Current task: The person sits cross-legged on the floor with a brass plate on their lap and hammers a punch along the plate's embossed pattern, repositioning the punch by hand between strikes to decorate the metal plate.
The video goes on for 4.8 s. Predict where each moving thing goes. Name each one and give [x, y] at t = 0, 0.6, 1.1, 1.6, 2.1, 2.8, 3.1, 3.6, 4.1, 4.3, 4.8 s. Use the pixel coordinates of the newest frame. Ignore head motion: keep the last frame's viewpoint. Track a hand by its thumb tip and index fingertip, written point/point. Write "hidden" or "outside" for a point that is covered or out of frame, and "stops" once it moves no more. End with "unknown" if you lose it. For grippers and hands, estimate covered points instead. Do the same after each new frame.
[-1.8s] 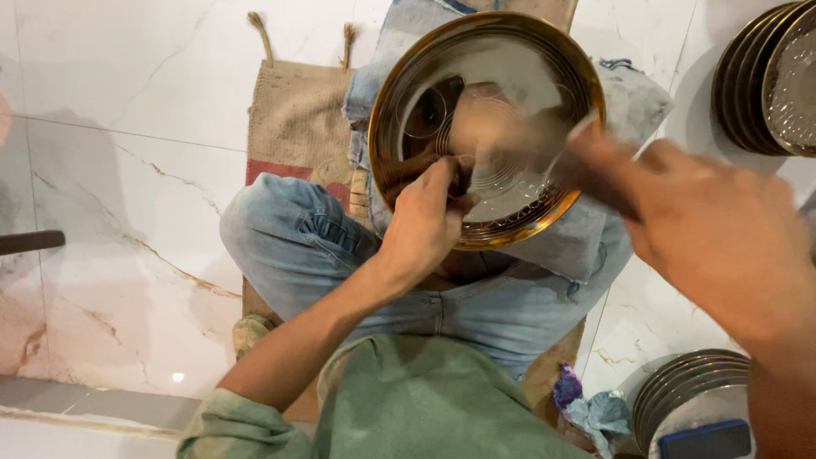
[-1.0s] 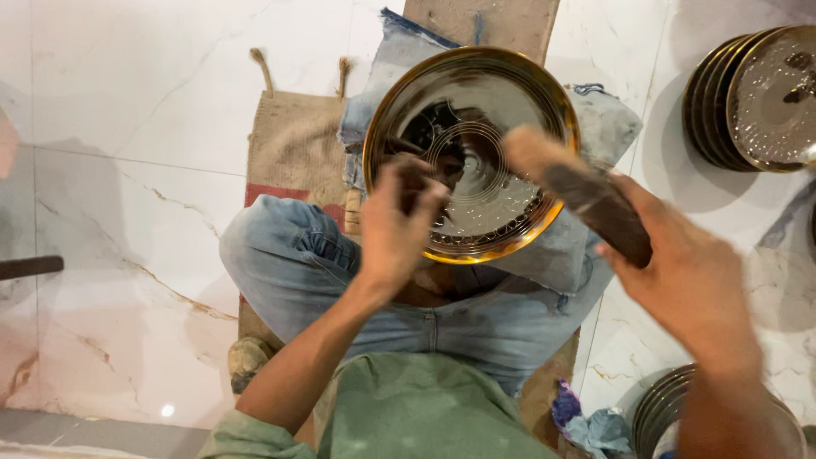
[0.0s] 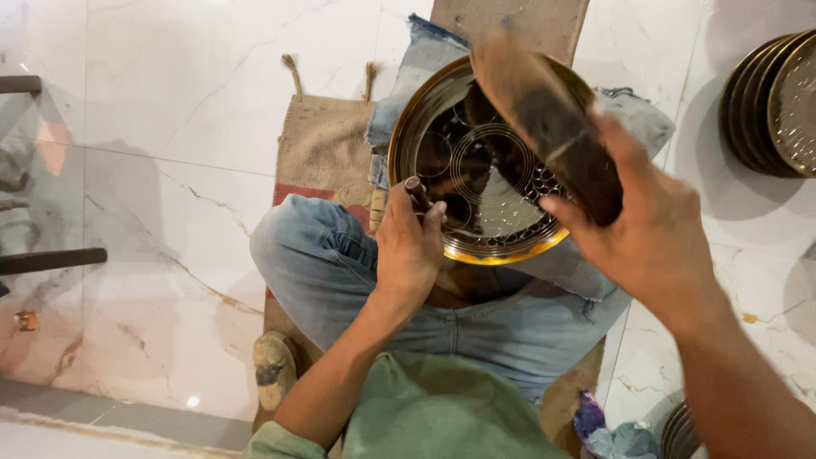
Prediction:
wooden mallet stick: [580, 163] [571, 172] [568, 176] [645, 230] [705, 281] [579, 189] [575, 194] [551, 187] [578, 177] [601, 176] [614, 286]
small metal punch: [420, 196] [423, 208] [437, 196] [505, 212] [461, 188] [429, 223] [424, 235] [427, 234] [448, 210] [469, 202] [524, 223]
left hand: [441, 206]/[415, 184] [448, 215]/[425, 202] [454, 209]/[439, 195] [490, 230]/[519, 204] [470, 213]/[463, 171] [452, 222]/[432, 211] [444, 224]/[423, 217] [448, 224]/[428, 218] [466, 219]/[453, 209] [478, 218]/[472, 199] [515, 238]/[540, 213]
right hand: [547, 207]/[602, 112] [569, 185]/[501, 116] [576, 190]/[502, 129] [601, 270]/[634, 211] [626, 270]/[741, 251] [571, 201]/[487, 133] [562, 195]/[464, 164] [549, 194]/[444, 160] [606, 194]/[516, 123] [634, 210]/[583, 138] [598, 308]/[642, 257]

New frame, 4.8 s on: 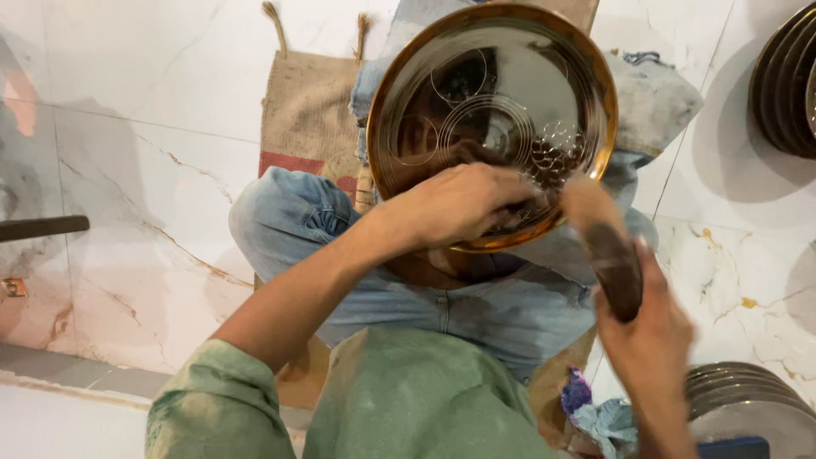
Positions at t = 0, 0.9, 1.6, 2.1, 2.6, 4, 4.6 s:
wooden mallet stick: [616, 270] [550, 330] [550, 330] [550, 330] [715, 279] [606, 319] [636, 307]
small metal punch: [525, 204] [393, 155] [378, 173] [461, 179] [470, 175] [552, 222] [544, 219]
left hand: [515, 220]/[544, 194] [427, 161]/[415, 145] [417, 181]/[403, 161] [489, 191]/[477, 174] [494, 191]/[475, 158] [531, 235]/[583, 225] [522, 231]/[559, 213]
right hand: [597, 292]/[649, 242] outside outside [538, 305]/[585, 271] [639, 271]/[810, 237] [549, 336]/[636, 309] [576, 315]/[656, 289]

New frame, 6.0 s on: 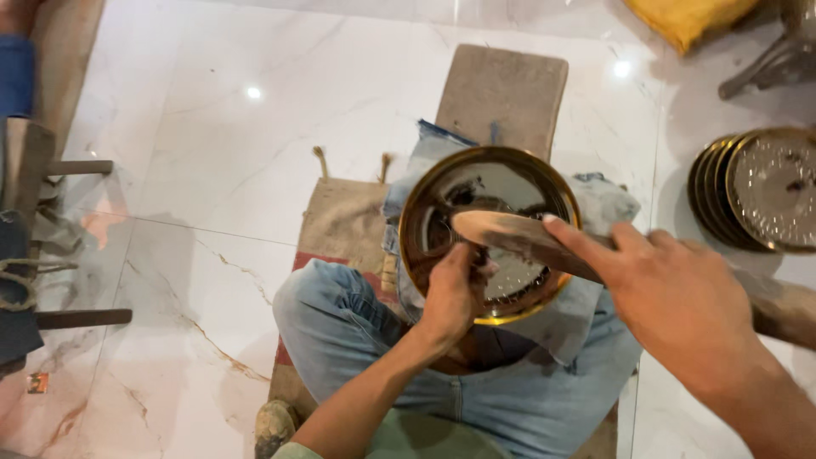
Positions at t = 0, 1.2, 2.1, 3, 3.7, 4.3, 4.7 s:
wooden mallet stick: [625, 270] [639, 368] [672, 265] [623, 266] [642, 357] [629, 291] [663, 257]
small metal punch: [479, 261] [542, 284] [458, 247] [493, 252] [533, 271] [509, 250] [455, 244]
left hand: [472, 237]/[487, 252] [518, 297]/[557, 277] [484, 259]/[466, 245] [497, 269]/[503, 241] [511, 284]/[544, 266] [506, 269]/[521, 238] [479, 252]/[460, 238]
right hand: [623, 270]/[553, 216] [584, 378]/[662, 352] [608, 277]/[702, 233] [615, 296]/[620, 223] [587, 367]/[671, 343] [626, 313]/[630, 254] [578, 290]/[642, 248]

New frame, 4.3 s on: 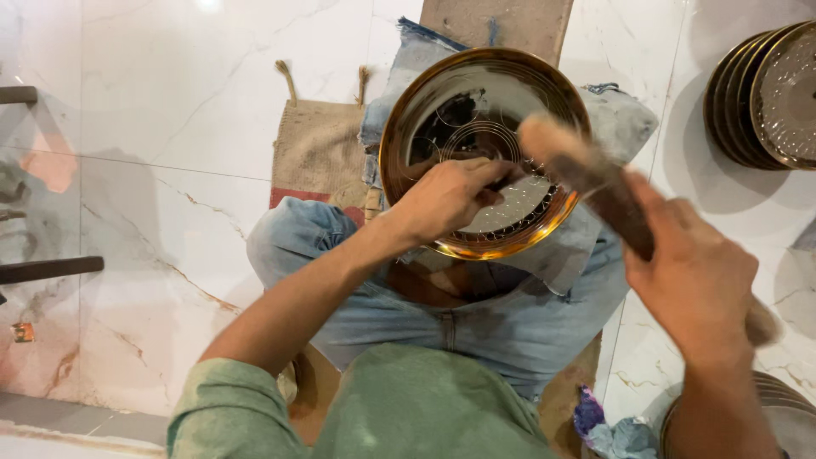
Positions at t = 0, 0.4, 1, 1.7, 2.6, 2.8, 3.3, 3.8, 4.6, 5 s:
wooden mallet stick: [631, 219] [679, 183] [623, 176] [618, 272] [630, 145] [619, 151] [625, 182] [606, 206] [653, 224] [631, 264]
small metal punch: [505, 179] [445, 174] [476, 169] [520, 167] [477, 161] [467, 160] [492, 157] [410, 153] [407, 154] [440, 175]
left hand: [501, 199]/[518, 165] [471, 182]/[450, 167] [476, 184]/[484, 153] [510, 189]/[528, 154] [481, 185]/[480, 154] [480, 178]/[466, 147] [490, 184]/[496, 150] [439, 155]/[432, 132] [434, 164]/[420, 143] [461, 172]/[451, 151]
right hand: [625, 242]/[637, 179] [579, 221]/[655, 173] [646, 204]/[590, 122] [574, 289]/[646, 252] [613, 188]/[648, 94] [616, 180]/[603, 92] [617, 217]/[638, 130] [570, 241]/[629, 172] [598, 224]/[669, 198] [577, 239]/[634, 220]

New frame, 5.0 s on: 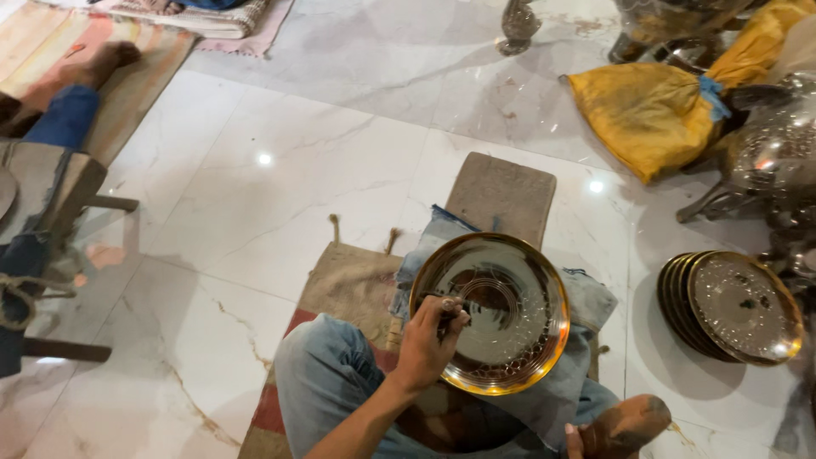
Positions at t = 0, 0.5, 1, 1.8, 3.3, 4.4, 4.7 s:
wooden mallet stick: [618, 433] [627, 450] [630, 435] [574, 333] [741, 385] [593, 453] outside
small metal punch: [446, 319] [458, 312] [506, 340] [467, 318] [484, 317] [516, 341] [524, 357]
left hand: [464, 318]/[457, 300] [475, 331]/[469, 300] [492, 359]/[519, 333] [473, 333]/[468, 313] [489, 337]/[488, 306] [496, 363]/[530, 336] [497, 369]/[533, 353]
right hand: [566, 401]/[615, 388] [594, 458]/[665, 441] [586, 442]/[654, 405] [607, 376]/[558, 294] [678, 365]/[698, 357] outside/[619, 428] [586, 454]/[660, 438]

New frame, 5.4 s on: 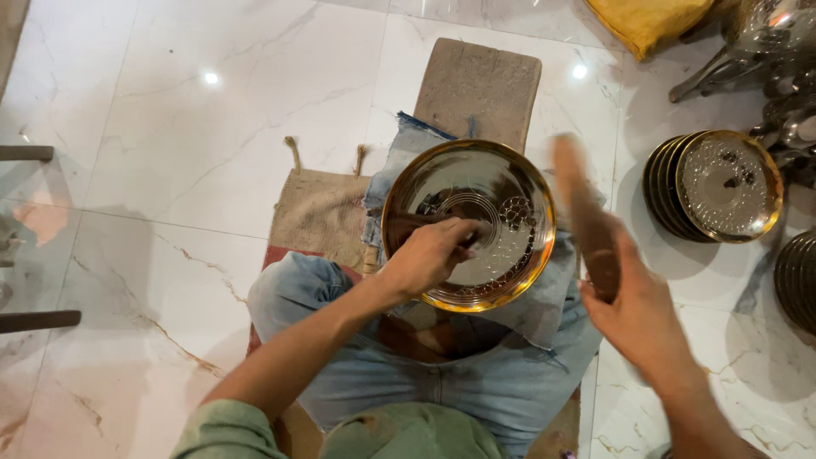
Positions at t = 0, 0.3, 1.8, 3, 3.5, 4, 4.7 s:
wooden mallet stick: [599, 255] [535, 227] [583, 267] [566, 321] [568, 326] [574, 344] [602, 324]
small metal punch: [472, 237] [431, 239] [482, 238] [345, 15] [353, 31] [361, 49] [490, 262]
left hand: [472, 254]/[483, 227] [447, 248]/[432, 240] [478, 256]/[486, 230] [354, 43]/[336, 7] outside [400, 69]/[414, 60] [472, 279]/[499, 253]
right hand: [589, 295]/[585, 226] [556, 252]/[493, 185] [574, 283]/[574, 217] [527, 333]/[585, 286] [536, 340]/[582, 303] [552, 357]/[582, 327] [568, 341]/[629, 306]

